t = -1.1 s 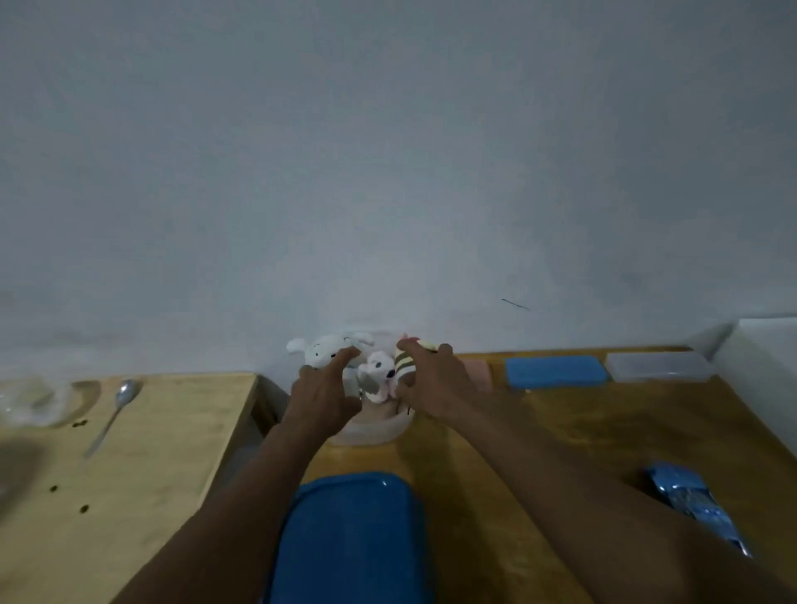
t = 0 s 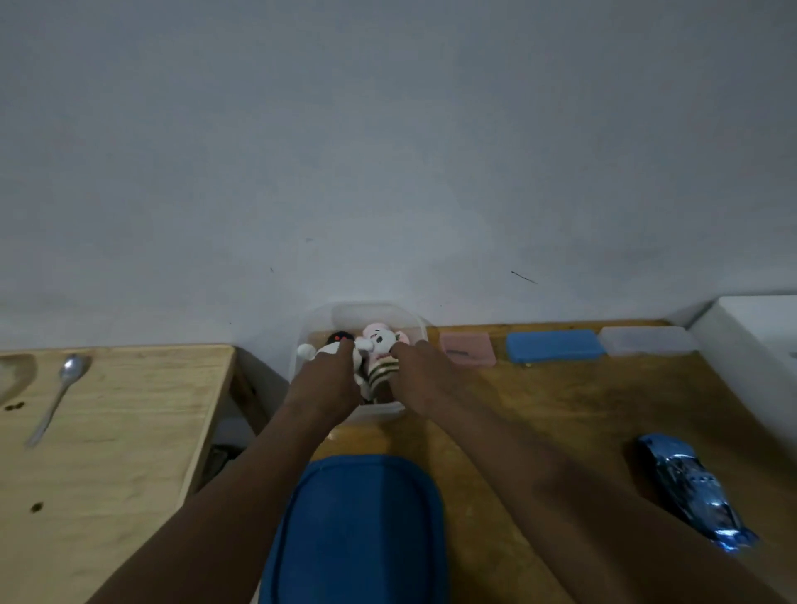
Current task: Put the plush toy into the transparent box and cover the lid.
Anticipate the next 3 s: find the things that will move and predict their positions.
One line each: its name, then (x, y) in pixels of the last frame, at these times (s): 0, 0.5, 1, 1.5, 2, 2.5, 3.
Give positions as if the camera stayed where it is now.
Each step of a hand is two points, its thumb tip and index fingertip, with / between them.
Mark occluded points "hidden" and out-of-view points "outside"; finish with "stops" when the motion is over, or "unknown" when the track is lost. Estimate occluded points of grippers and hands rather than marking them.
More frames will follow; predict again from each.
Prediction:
blue plastic lid: (356, 538) (356, 538) (359, 539) (353, 521) (363, 362) (364, 352) (363, 361)
left hand: (354, 376)/(355, 344) outside/(291, 554) outside outside/(251, 584) (310, 447)/(271, 374) (325, 392)/(304, 358) (313, 387)/(296, 364)
right hand: (398, 374)/(395, 352) (441, 589)/(448, 583) (415, 600)/(433, 600) (418, 569)/(434, 589) (452, 390)/(440, 376) (430, 356)/(429, 349) (429, 351)/(430, 351)

